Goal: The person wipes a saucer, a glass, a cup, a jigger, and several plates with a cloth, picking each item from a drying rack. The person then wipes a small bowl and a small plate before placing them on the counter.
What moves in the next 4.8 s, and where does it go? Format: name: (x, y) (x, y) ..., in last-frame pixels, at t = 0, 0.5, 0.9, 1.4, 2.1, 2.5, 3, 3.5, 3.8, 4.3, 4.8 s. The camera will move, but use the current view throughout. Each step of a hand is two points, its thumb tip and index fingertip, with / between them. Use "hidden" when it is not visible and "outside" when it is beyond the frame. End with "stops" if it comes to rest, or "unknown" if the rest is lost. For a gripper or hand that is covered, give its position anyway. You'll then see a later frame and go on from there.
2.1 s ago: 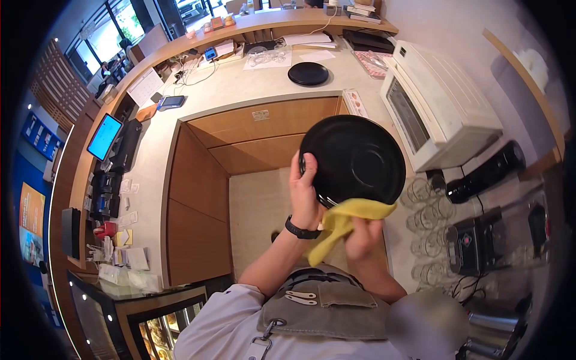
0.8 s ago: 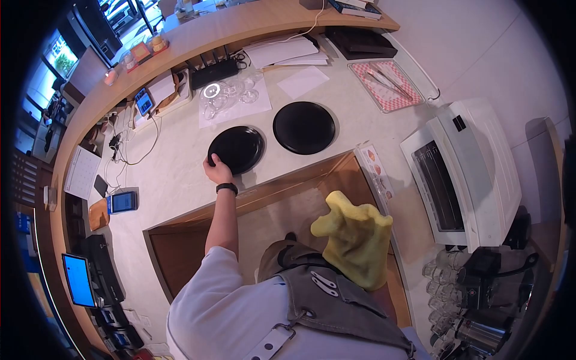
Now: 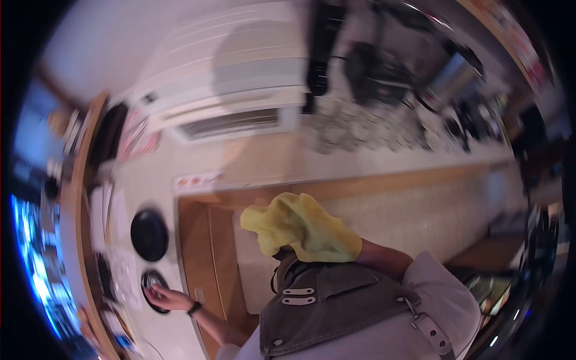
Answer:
yellow cloth: (301, 229) (470, 223) (490, 234) (516, 190) (523, 162) (525, 159) (522, 149) (523, 151) (513, 134) (506, 129) (511, 120)
dark blue patterned saucer: hidden (485, 113) (485, 113) (485, 113) (488, 113) (494, 110) (488, 120) (502, 118) (521, 129) hidden hidden
left hand: (154, 284)/(147, 287) (453, 208)/(451, 211) (488, 202)/(485, 204) (509, 151)/(508, 154) (489, 116)/(486, 105) (497, 113)/(491, 103) (487, 124)/(483, 112) (499, 118)/(499, 114) (522, 132)/(523, 129) (507, 130)/(507, 125) (511, 119)/(509, 115)
right hand: (287, 234)/(278, 222) (480, 228)/(472, 220) (499, 231)/(494, 225) (520, 189)/(517, 186) (526, 163)/(524, 161) (526, 158)/(524, 155) (523, 150)/(521, 146) (522, 151)/(520, 147) (514, 136)/(513, 131) (509, 133)/(508, 127) (513, 124)/(512, 120)

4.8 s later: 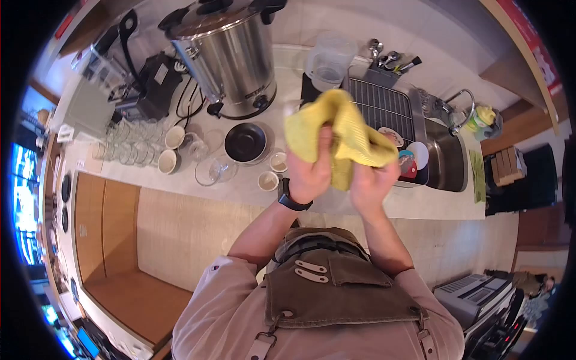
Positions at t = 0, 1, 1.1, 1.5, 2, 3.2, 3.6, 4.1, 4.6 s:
yellow cloth: (338, 135) (384, 119) (380, 131) (396, 131) (397, 131) (410, 205) (443, 210) (445, 214) (452, 208)
dark blue patterned saucer: hidden hidden (387, 114) (396, 112) (394, 110) (245, 141) stops
left hand: (324, 129)/(327, 116) (386, 128)/(389, 107) (392, 131)/(380, 107) (398, 133)/(391, 109) (390, 140)/(394, 129) (242, 144)/(227, 144) (419, 227)/(431, 199) (453, 168)/(445, 173) (381, 129)/(371, 123)
right hand: (352, 149)/(358, 136) (395, 139)/(401, 114) (389, 146)/(417, 121) (418, 143)/(428, 123) (404, 137)/(401, 126) (411, 208)/(413, 186) (441, 202)/(458, 194) (466, 222)/(457, 212) (457, 220)/(453, 209)

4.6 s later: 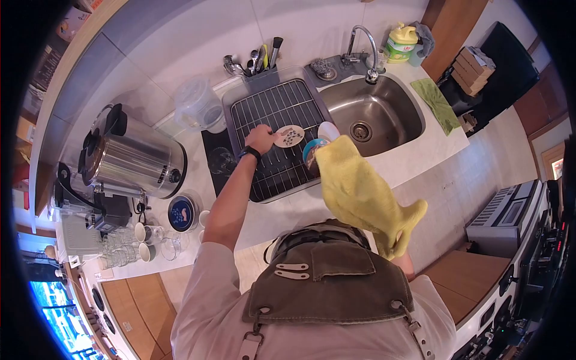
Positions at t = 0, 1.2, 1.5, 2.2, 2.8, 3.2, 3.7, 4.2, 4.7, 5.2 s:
yellow cloth: (362, 193) (328, 181) (267, 181) (304, 164) (282, 193) (257, 220) (188, 247) (170, 234) (165, 238) (217, 248)
white saucer with blue flowers: (289, 136) (316, 142) (291, 161) hidden hidden hidden (188, 211) (170, 200) (166, 200) (217, 234)
left hand: (278, 135)/(270, 134) (319, 227)/(321, 202) (276, 189)/(267, 170) (309, 185)/(272, 120) (215, 203)/(211, 158) (228, 248)/(198, 181) (154, 248)/(136, 205) (140, 236)/(124, 209) (137, 221)/(130, 195) (181, 255)/(182, 237)
right hand: (373, 207)/(369, 192) (312, 158)/(334, 124) (281, 197)/(279, 161) (305, 181)/(308, 143) (275, 201)/(280, 157) (272, 194)/(260, 165) (208, 245)/(200, 206) (189, 227)/(190, 206) (171, 234)/(166, 210) (211, 239)/(206, 226)

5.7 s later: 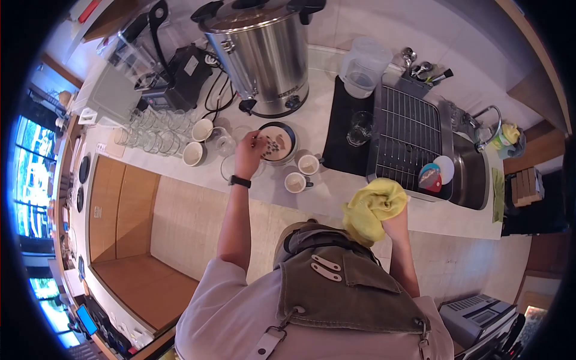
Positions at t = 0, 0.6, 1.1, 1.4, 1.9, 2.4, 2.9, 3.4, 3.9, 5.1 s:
yellow cloth: (373, 209) (436, 254) (482, 266) (491, 252) (493, 172) (469, 170) (467, 160) (450, 150) (466, 157) (427, 175)
red saucer: (431, 180) (431, 180) (436, 185) (434, 183) (450, 180) (472, 175) hidden hidden hidden (421, 151)
left hand: (266, 139)/(263, 134) (384, 150)/(384, 142) (436, 189)/(449, 179) (440, 186)/(449, 174) (497, 174)/(504, 170) (468, 176)/(465, 154) (448, 168)/(455, 143) (436, 168)/(433, 138) (457, 191)/(461, 171) (377, 178)/(367, 152)
right hand: (369, 205)/(376, 187) (440, 257)/(442, 234) (472, 259)/(477, 245) (487, 250)/(493, 239) (489, 177)/(490, 169) (456, 188)/(467, 166) (458, 181)/(464, 152) (441, 168)/(446, 144) (441, 172)/(458, 149) (423, 166)/(423, 148)

